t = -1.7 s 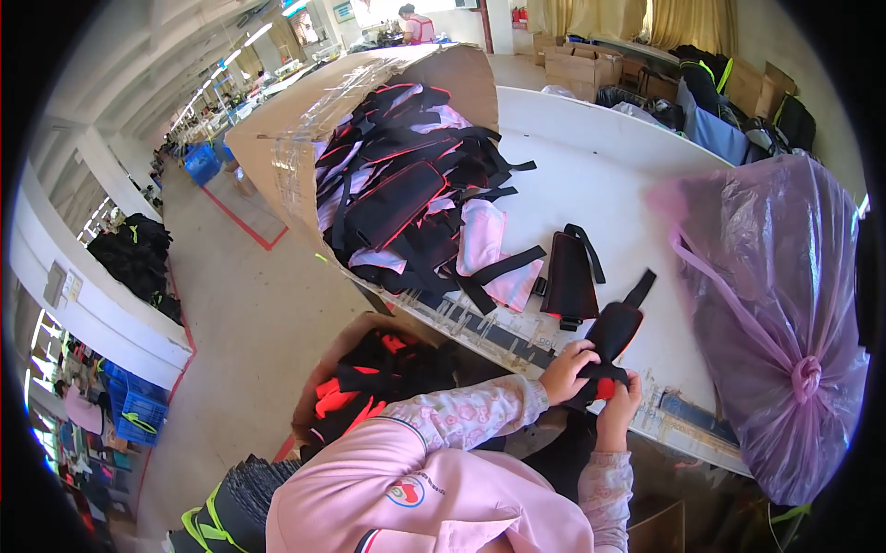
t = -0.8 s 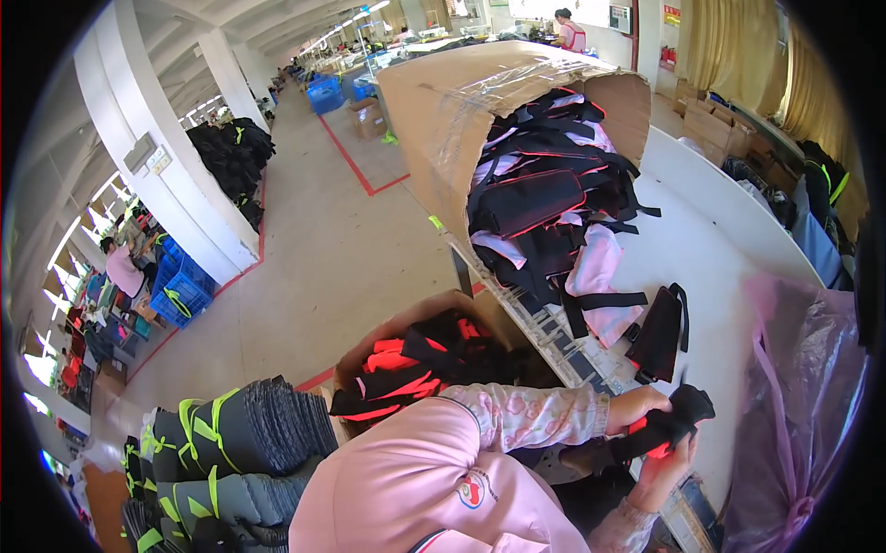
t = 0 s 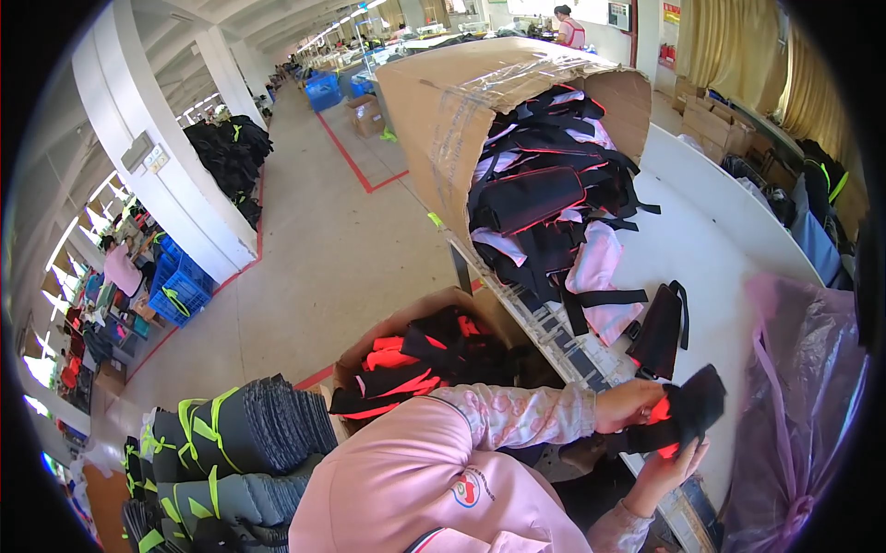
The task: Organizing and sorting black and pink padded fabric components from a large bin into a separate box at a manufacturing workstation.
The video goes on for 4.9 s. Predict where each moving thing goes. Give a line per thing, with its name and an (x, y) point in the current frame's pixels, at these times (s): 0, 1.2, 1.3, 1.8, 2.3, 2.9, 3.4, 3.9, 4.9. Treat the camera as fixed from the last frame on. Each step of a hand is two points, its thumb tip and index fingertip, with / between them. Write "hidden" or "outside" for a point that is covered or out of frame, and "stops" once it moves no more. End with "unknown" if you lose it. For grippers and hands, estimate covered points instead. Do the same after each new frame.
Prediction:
black padded piece with red lining and strap: (684, 412) (652, 382) (633, 393) (528, 351) (410, 368) hidden hidden hidden hidden
black padded piece with red lining and strap: (658, 333) (658, 333) (658, 333) (658, 333) (658, 333) (659, 336) (656, 351) (654, 370) (647, 365)
left hand: (668, 396)/(675, 403) (647, 366)/(654, 351) (637, 379)/(639, 372) (524, 314)/(513, 321) (345, 314)/(338, 315) (624, 356)/(629, 348) (637, 370)/(642, 360) (634, 374)/(638, 354) (638, 354)/(645, 364)
right hand: (688, 439)/(693, 430) (644, 397)/(675, 390) (621, 399)/(667, 387) (523, 385)/(543, 377) (503, 396)/(505, 385) (649, 385)/(656, 376) (651, 379)/(657, 380) (667, 384)/(666, 382) (673, 380)/(670, 361)

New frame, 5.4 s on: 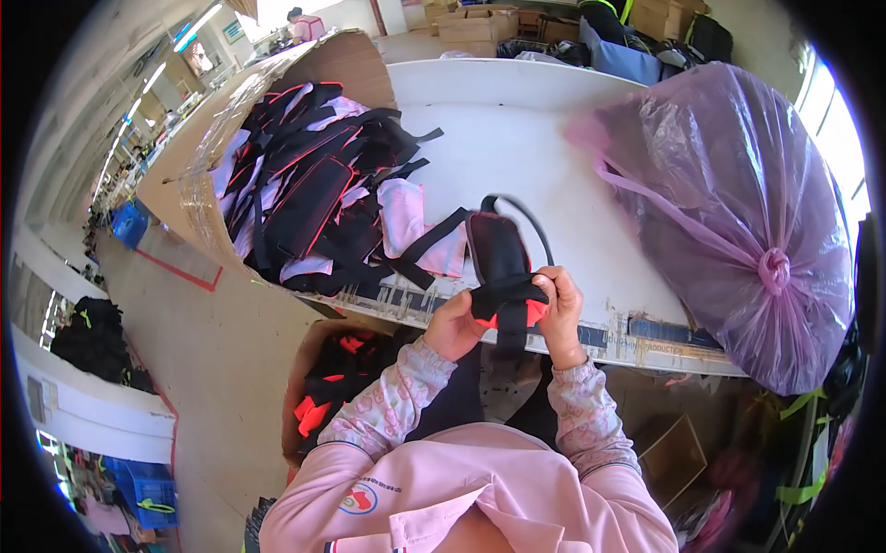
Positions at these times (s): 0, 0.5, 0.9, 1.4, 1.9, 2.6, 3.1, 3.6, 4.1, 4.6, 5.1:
black padded piece with red lining and strap: (504, 274) (487, 277) (494, 267) (402, 304) (314, 436) hidden hidden hidden hidden hidden hidden
pile of black and pink padded pieces: (318, 189) (318, 189) (318, 189) (318, 189) (318, 189) (305, 168) (307, 177) (341, 179) (403, 182) (446, 177) (419, 190)
left hand: (470, 291)/(491, 290) (454, 267)/(483, 268) (477, 271)/(482, 262) (388, 287)/(390, 300) (229, 428)/(231, 436) (307, 147)/(289, 136) (291, 193)/(286, 172) (357, 200)/(353, 174) (473, 208)/(470, 174) (537, 189)/(529, 155) (384, 166)/(381, 158)
right hand: (537, 277)/(539, 282) (529, 270)/(519, 268) (488, 302)/(517, 272) (417, 341)/(431, 319) (351, 465)/(362, 457) (338, 229)/(355, 234) (324, 222)/(325, 223) (398, 220)/(396, 218) (517, 221)/(510, 219) (581, 206)/(577, 207) (597, 185)/(601, 179)

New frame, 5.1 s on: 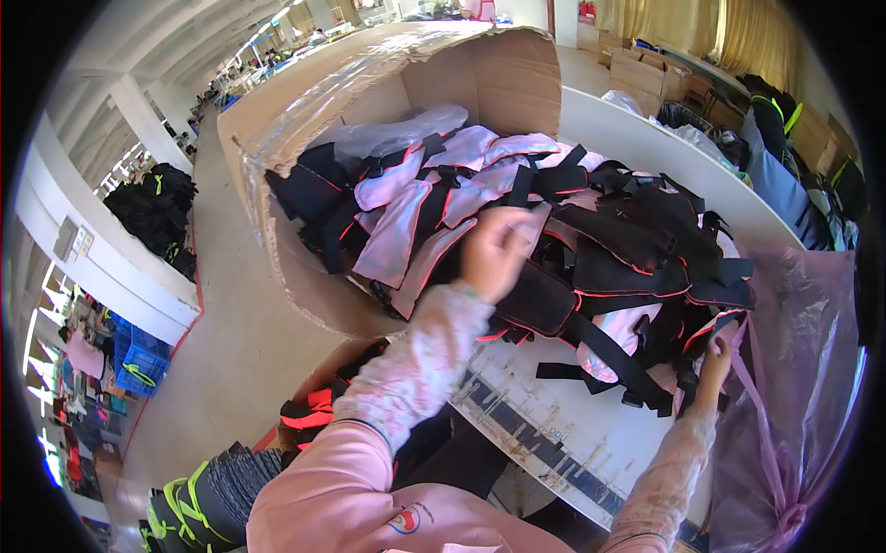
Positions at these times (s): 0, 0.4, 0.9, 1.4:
pile of black and pink padded pieces: (554, 249) (519, 256) (544, 248) (547, 248)
left hand: (537, 241)/(539, 229) (400, 368)/(426, 367) (409, 272)/(415, 269) (378, 154)/(368, 158)
right hand: (723, 346)/(730, 340) (548, 250)/(539, 235) (448, 303)/(447, 256) (510, 329)/(509, 284)

